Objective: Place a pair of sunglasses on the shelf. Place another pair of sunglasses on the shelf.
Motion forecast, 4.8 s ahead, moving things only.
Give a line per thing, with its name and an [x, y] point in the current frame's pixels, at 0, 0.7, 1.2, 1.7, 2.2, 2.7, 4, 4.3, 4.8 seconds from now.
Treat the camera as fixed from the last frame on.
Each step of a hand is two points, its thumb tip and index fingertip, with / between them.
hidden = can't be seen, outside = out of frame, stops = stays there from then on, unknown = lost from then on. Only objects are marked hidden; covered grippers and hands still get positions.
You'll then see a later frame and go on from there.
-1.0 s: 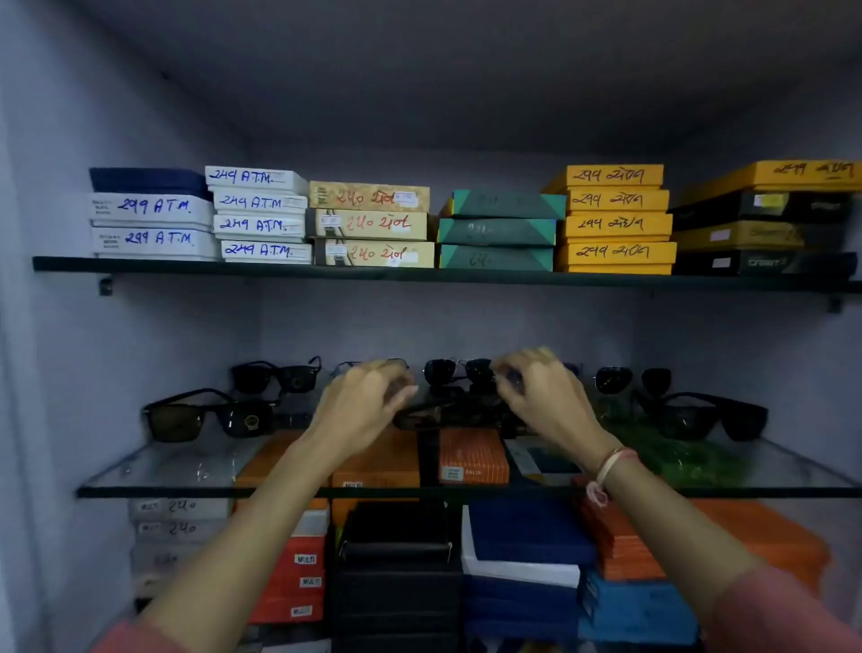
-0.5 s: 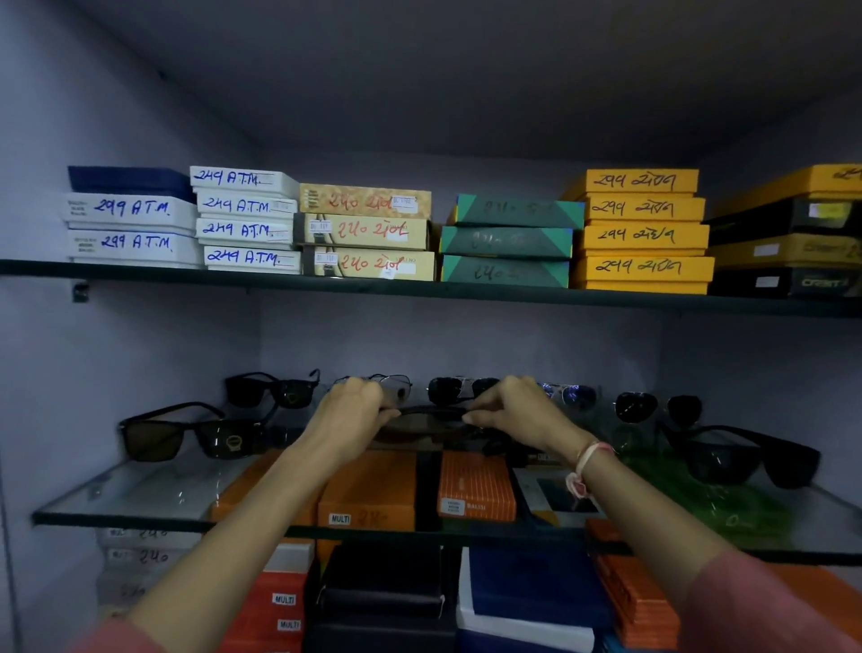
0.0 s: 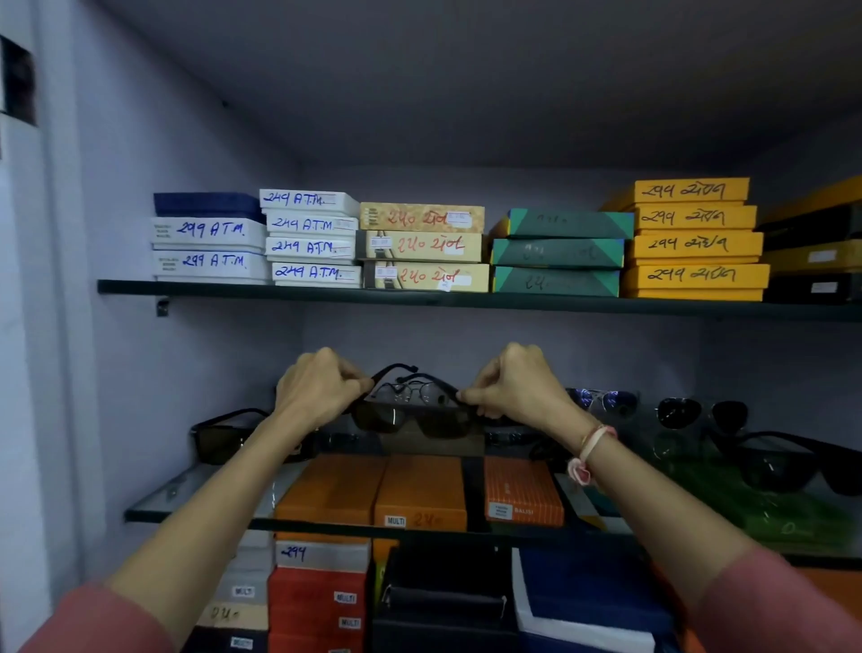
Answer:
brown-tinted rectangular sunglasses: [411, 416] [392, 445] [390, 442] stops
dark sunglasses with rounded brown lenses: hidden hidden hidden [553, 441] [551, 417] [549, 416] [522, 441] [519, 443] [515, 446]
left hand: [368, 375]/[367, 376] [345, 412]/[320, 420] [364, 396]/[337, 405] [549, 413]/[529, 413] [562, 410]/[537, 424] [528, 383]/[500, 408] [481, 416]/[461, 417] [487, 421]/[456, 412] [482, 423]/[452, 418]
right hand: [459, 394]/[471, 397] [437, 418]/[451, 420] [461, 396]/[469, 413] [604, 436]/[564, 420] [577, 404]/[575, 396] [579, 425]/[574, 417] [567, 420]/[583, 429] [558, 401]/[577, 423] [548, 412]/[536, 396]

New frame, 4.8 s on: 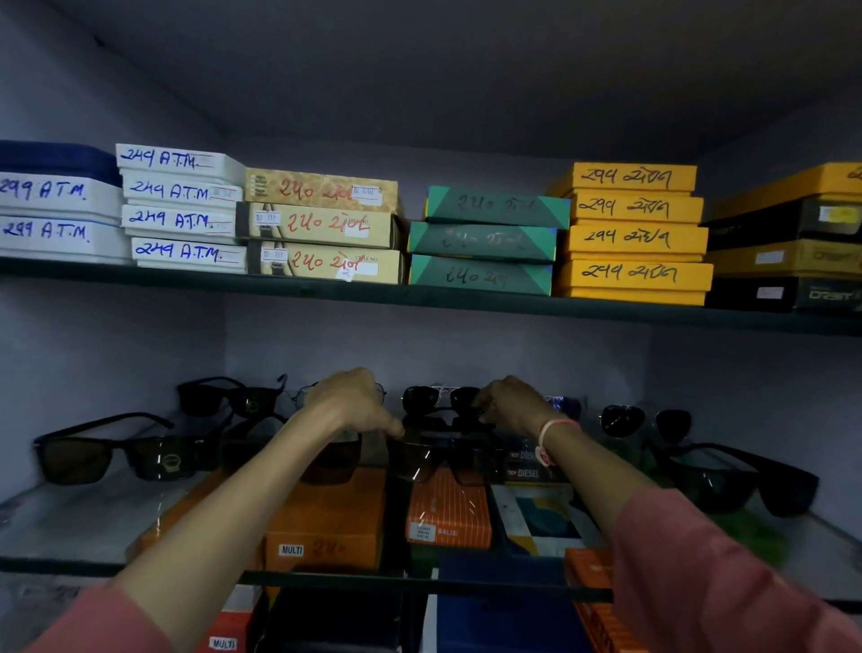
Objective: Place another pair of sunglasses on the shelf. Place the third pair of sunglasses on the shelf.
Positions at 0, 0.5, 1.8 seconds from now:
black sunglasses with dark lenses: [450, 421] [469, 368] [592, 420]
left hand: [406, 433]/[373, 426] [405, 431]/[374, 422] [510, 379]/[506, 395]
right hand: [486, 419]/[476, 400] [504, 366]/[506, 360] [655, 388]/[674, 414]

